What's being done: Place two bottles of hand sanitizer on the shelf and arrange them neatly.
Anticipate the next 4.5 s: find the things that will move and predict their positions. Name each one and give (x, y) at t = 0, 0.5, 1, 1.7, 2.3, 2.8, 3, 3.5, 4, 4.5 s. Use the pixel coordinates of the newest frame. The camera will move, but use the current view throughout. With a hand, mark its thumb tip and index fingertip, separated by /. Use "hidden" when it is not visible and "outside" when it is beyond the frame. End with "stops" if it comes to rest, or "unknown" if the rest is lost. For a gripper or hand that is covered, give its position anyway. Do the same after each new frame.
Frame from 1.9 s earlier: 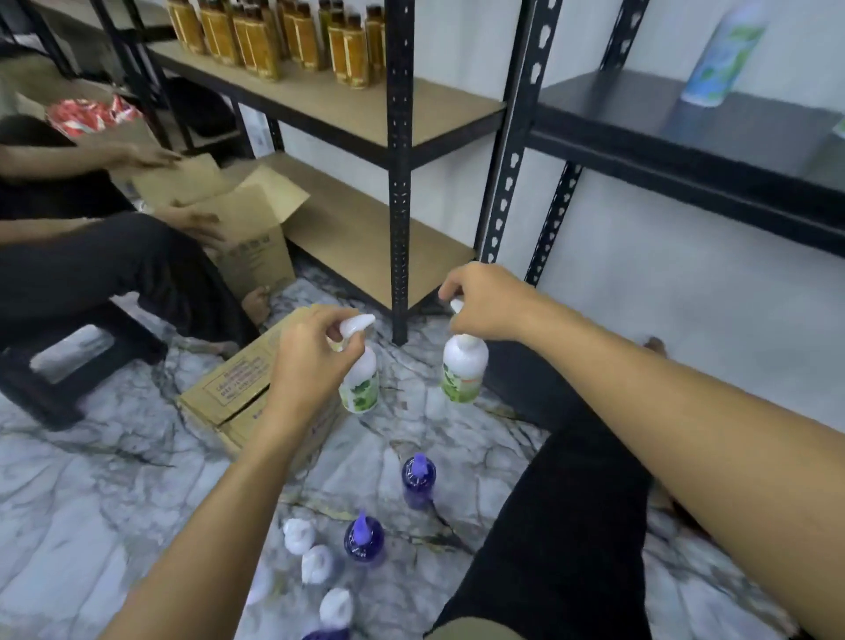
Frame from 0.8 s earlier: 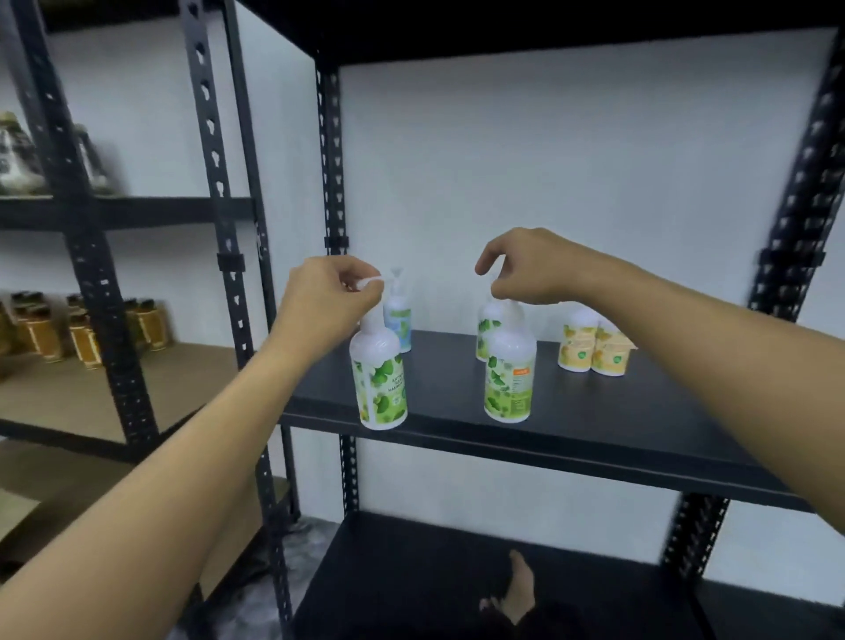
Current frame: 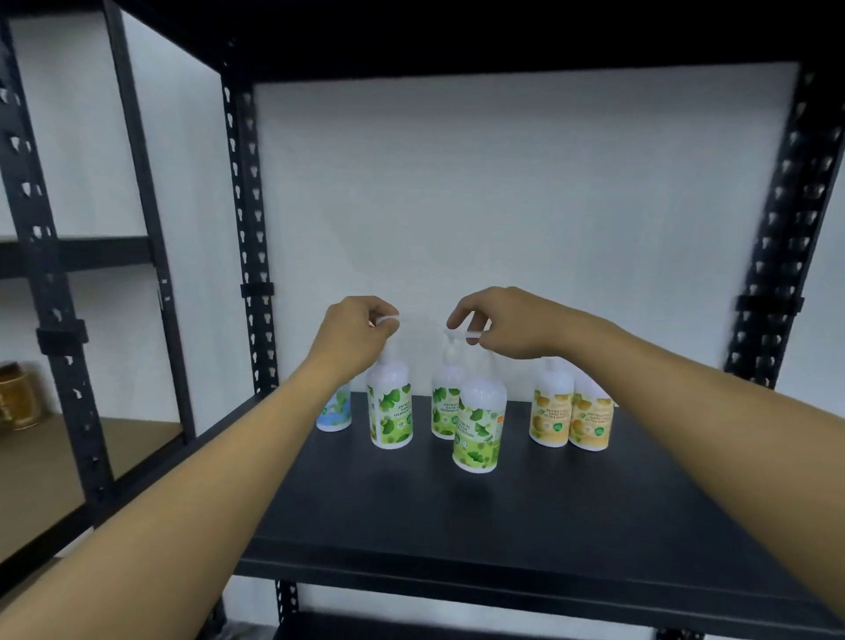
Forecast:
white pump bottle with green label: (389, 400) (404, 400) (408, 399) (408, 399) (408, 399) (413, 397) stops
white pump bottle with green label: (479, 420) (460, 418) (454, 421) stops
left hand: (389, 317)/(395, 313) (405, 329)/(409, 322) (413, 331)/(419, 327) (407, 398)/(389, 379) (422, 413)/(397, 391) (420, 416)/(403, 389) (417, 414)/(404, 386) stops
right hand: (485, 332)/(450, 327) (471, 340)/(432, 335) (463, 346)/(424, 344) (450, 414)/(477, 383) (440, 443)/(467, 411) (451, 447)/(468, 409) (453, 447)/(468, 409) (450, 447)/(467, 409) (467, 424)/(476, 397) (465, 381)/(474, 359)

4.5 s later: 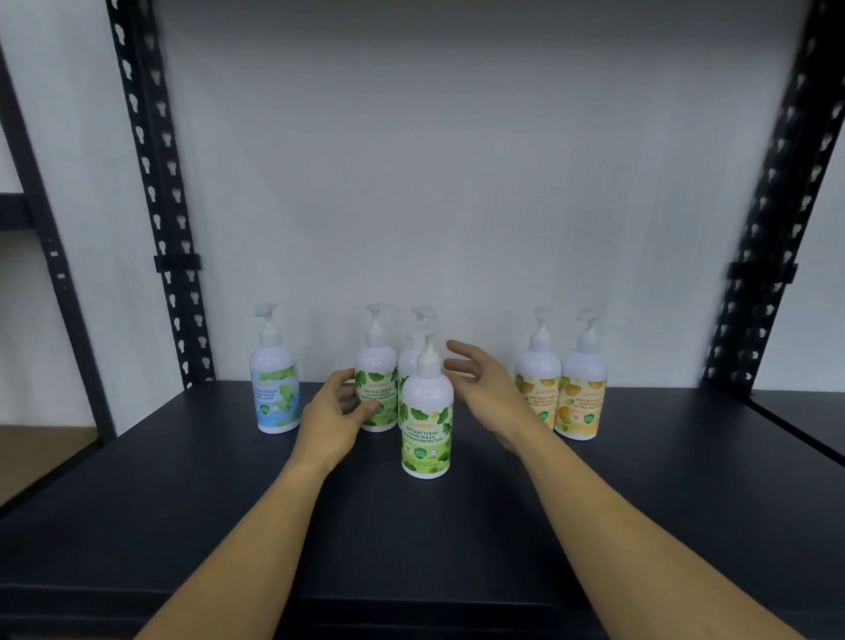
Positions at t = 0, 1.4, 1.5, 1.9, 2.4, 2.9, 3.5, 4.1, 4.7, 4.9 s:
white pump bottle with green label: (376, 384) (384, 385) (384, 385) (387, 385) (392, 385) (394, 385) (395, 385) (393, 386) (393, 386) hidden
left hand: (376, 404)/(362, 372) (384, 405)/(372, 373) (385, 407)/(373, 374) (388, 407)/(375, 375) (390, 405)/(379, 373) (394, 404)/(381, 371) (390, 405)/(373, 369) (287, 462)/(297, 436) outside unknown
right hand: (437, 368)/(447, 340) (472, 372)/(473, 348) (463, 393)/(468, 369) (414, 438)/(443, 389) (424, 431)/(453, 384) (426, 429)/(453, 380) (431, 435)/(458, 384) (451, 456)/(467, 405) outside unknown

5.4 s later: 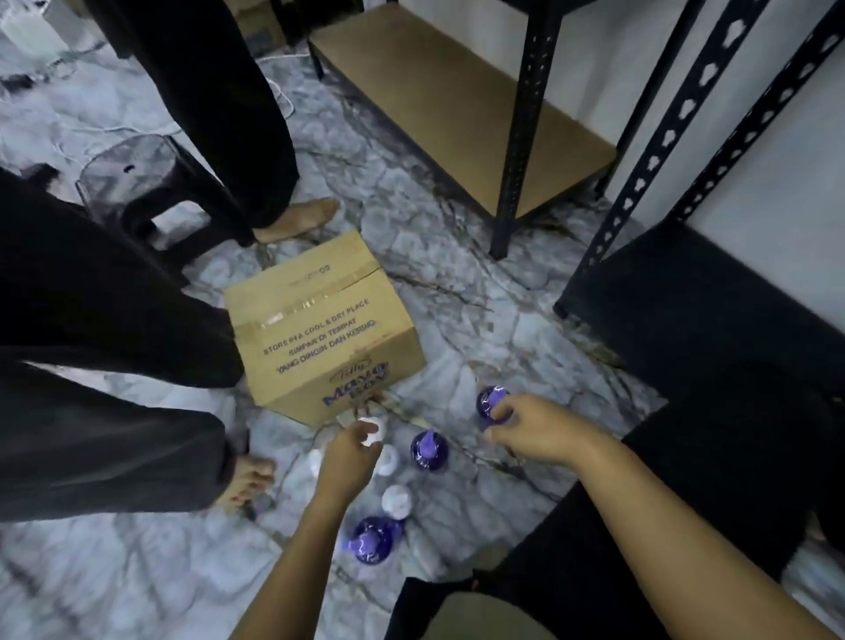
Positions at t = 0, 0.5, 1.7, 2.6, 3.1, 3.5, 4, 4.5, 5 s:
white pump bottle with blue label: (384, 461) (382, 462) (288, 513) (303, 486) (352, 429) (621, 292) hidden hidden hidden
white pump bottle with green label: (397, 501) (397, 501) (383, 502) (387, 484) (456, 386) (826, 263) hidden hidden hidden
left hand: (375, 447)/(376, 435) (377, 466)/(373, 462) (303, 514)/(302, 502) (308, 477)/(310, 466) (360, 368)/(369, 353) (674, 90)/(706, 74) unknown
right hand: (487, 435)/(500, 433) (473, 442)/(477, 422) (397, 529)/(381, 508) (380, 479)/(371, 464) (431, 362)/(430, 347) outside unknown

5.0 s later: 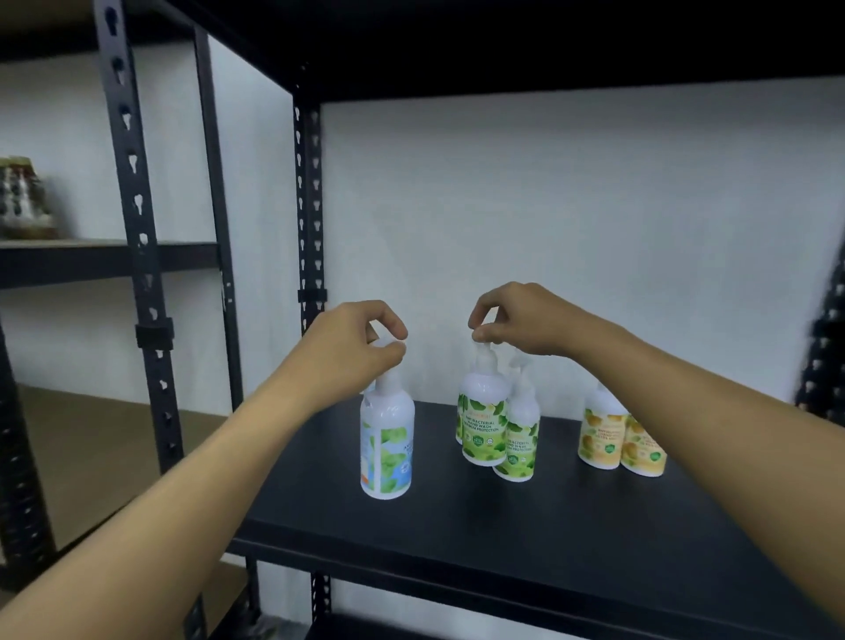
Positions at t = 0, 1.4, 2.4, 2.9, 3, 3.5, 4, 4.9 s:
white pump bottle with blue label: (387, 439) (383, 427) (324, 396) (339, 386) (339, 383) (344, 386) stops
left hand: (397, 345)/(405, 340) (396, 337)/(403, 330) (336, 323)/(339, 323) (343, 325)/(348, 324) (341, 323)/(348, 322) (341, 324)/(355, 326) (347, 337)/(359, 323) (348, 393)/(337, 376)
right hand: (472, 333)/(473, 331) (464, 351)/(459, 339) (381, 489)/(395, 452) stops

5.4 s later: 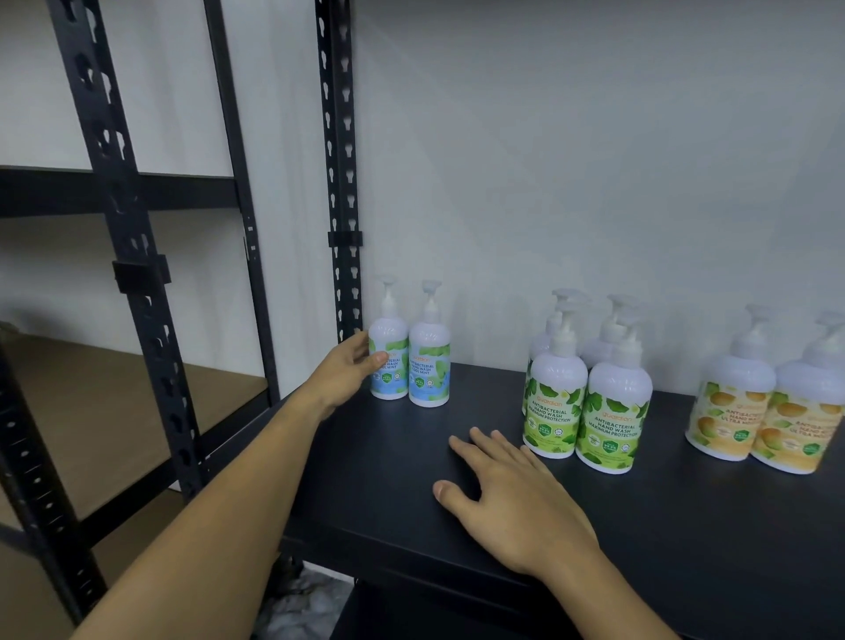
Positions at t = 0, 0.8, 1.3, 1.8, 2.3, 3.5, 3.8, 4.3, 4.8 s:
left hand: (385, 357)/(387, 333) (395, 363)/(383, 343) (388, 363)/(366, 340) (546, 429)/(517, 394) (565, 440)/(542, 398) outside outside unknown
right hand: (438, 476)/(451, 425) (439, 477)/(453, 428) (440, 476)/(454, 429) (626, 462)/(619, 462) (607, 443)/(640, 399) outside outside unknown

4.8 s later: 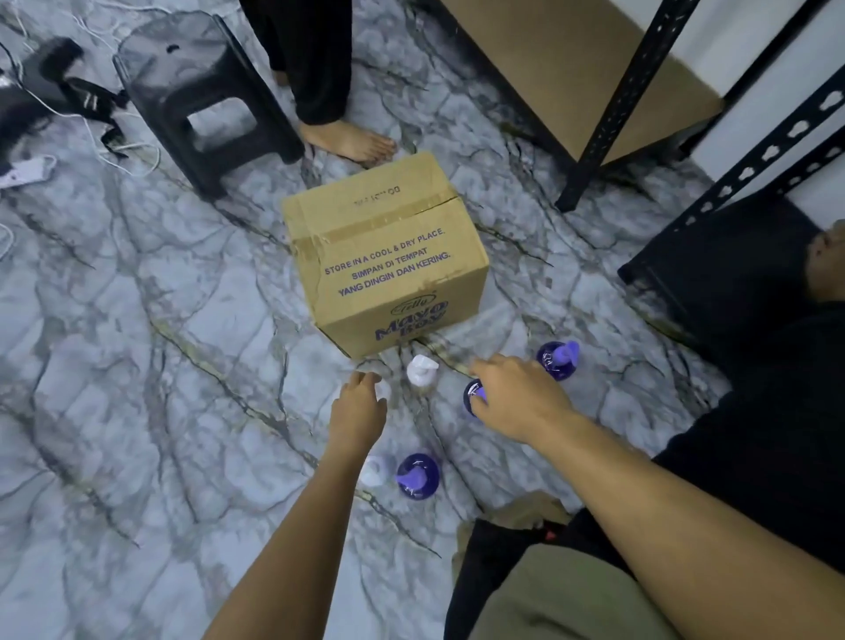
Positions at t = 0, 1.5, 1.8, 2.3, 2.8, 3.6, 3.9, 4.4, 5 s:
white pump bottle with orange label: (380, 392) (379, 399) (389, 374) (585, 277) hidden hidden hidden hidden hidden
white pump bottle with orange label: (422, 373) (432, 374) (462, 313) (773, 239) hidden hidden hidden hidden hidden
left hand: (381, 398)/(375, 378) (367, 394)/(379, 380) (380, 358)/(395, 343) (607, 172)/(637, 143) unknown
right hand: (478, 392)/(480, 380) (420, 359)/(419, 333) (451, 313)/(445, 299) (843, 79)/(826, 90) unknown

